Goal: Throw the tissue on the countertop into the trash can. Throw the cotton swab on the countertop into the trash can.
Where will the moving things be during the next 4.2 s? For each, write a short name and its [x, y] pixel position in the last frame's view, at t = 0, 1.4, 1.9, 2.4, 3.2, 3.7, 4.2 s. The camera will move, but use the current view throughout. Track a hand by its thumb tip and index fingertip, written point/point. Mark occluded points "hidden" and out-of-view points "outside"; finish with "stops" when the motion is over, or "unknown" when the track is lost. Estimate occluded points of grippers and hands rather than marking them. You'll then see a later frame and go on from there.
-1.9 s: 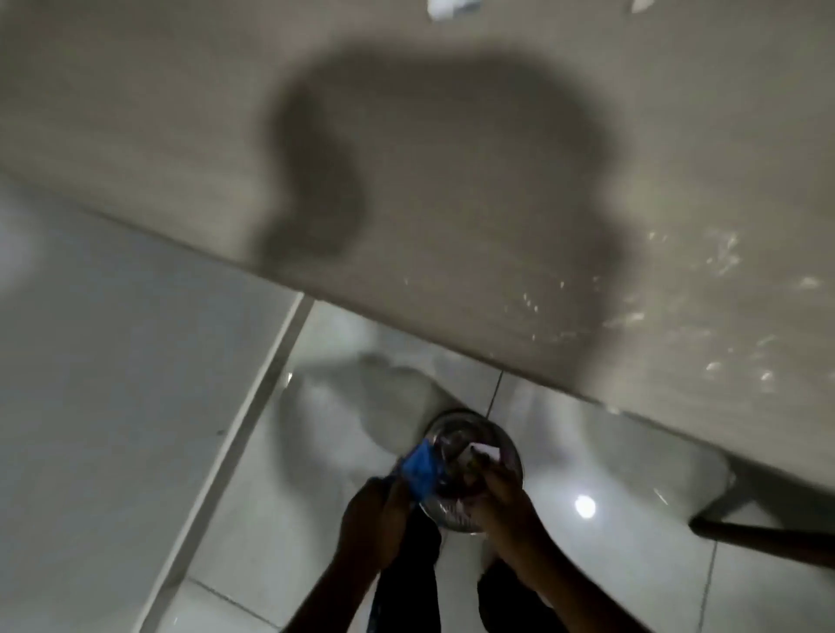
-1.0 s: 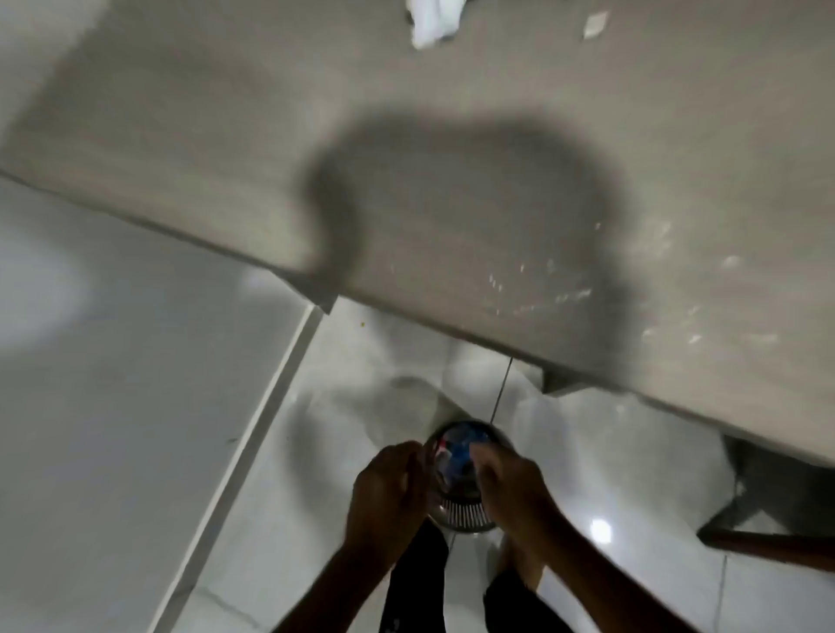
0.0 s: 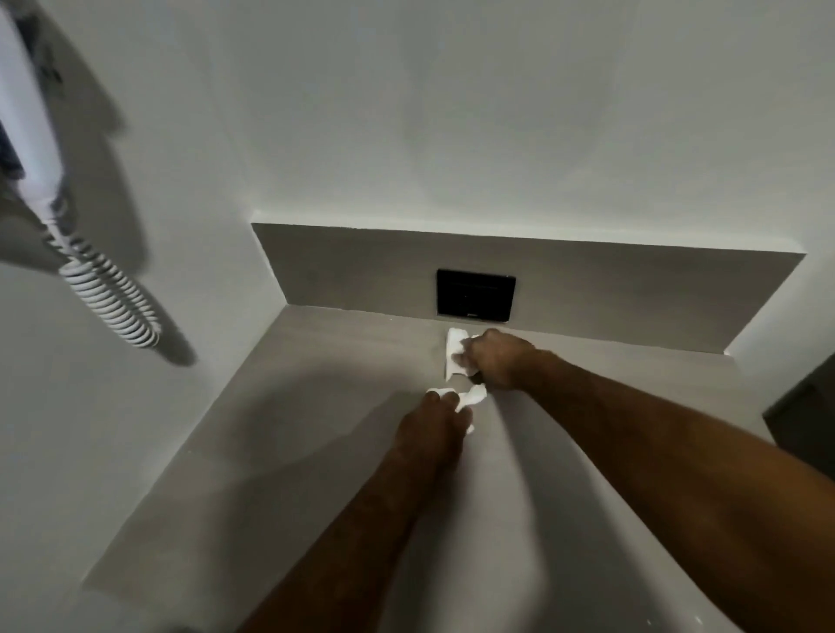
folded white tissue: [458, 350] outside hidden hidden hidden hidden hidden
longer white cotton swab: [559, 394] [559, 394] [559, 394] [559, 394] [569, 392] outside hidden
shorter white cotton swab: [577, 429] [577, 429] [577, 429] [577, 429] [571, 423] outside hidden
left hand: [464, 422]/[464, 407] outside outside [556, 518]/[544, 524] [566, 425]/[561, 432] outside outside
right hand: [472, 371]/[466, 358] outside outside [680, 493]/[666, 476] [573, 394]/[579, 401] outside outside

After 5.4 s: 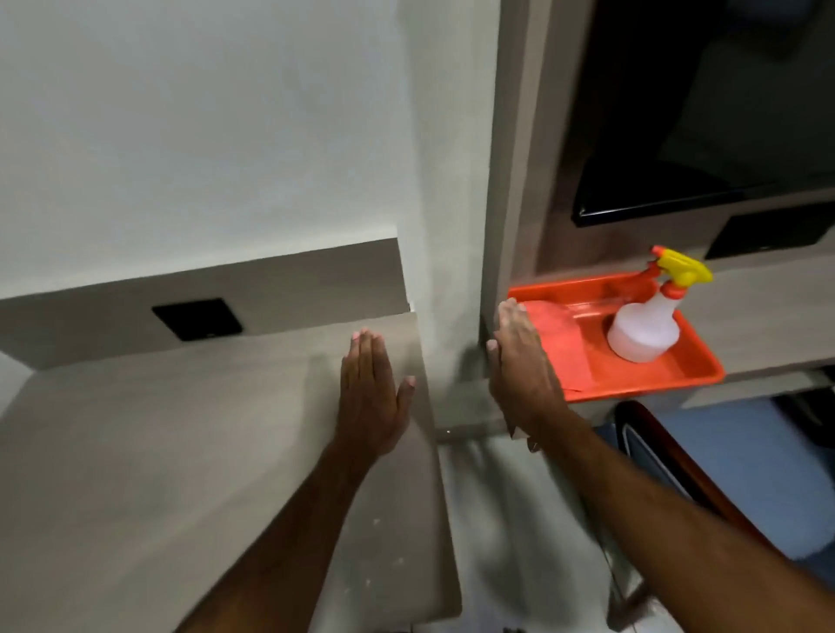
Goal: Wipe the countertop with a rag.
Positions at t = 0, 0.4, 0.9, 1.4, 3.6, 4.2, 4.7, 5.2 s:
coral red rag: [561, 342] [547, 325] [499, 340] outside [347, 448] outside outside outside
left hand: [408, 380]/[377, 345] [428, 380]/[395, 353] [422, 387]/[405, 360] outside outside outside outside outside
right hand: [497, 347]/[507, 311] [540, 346]/[542, 332] [503, 353]/[518, 329] outside [325, 482]/[319, 444] outside outside outside

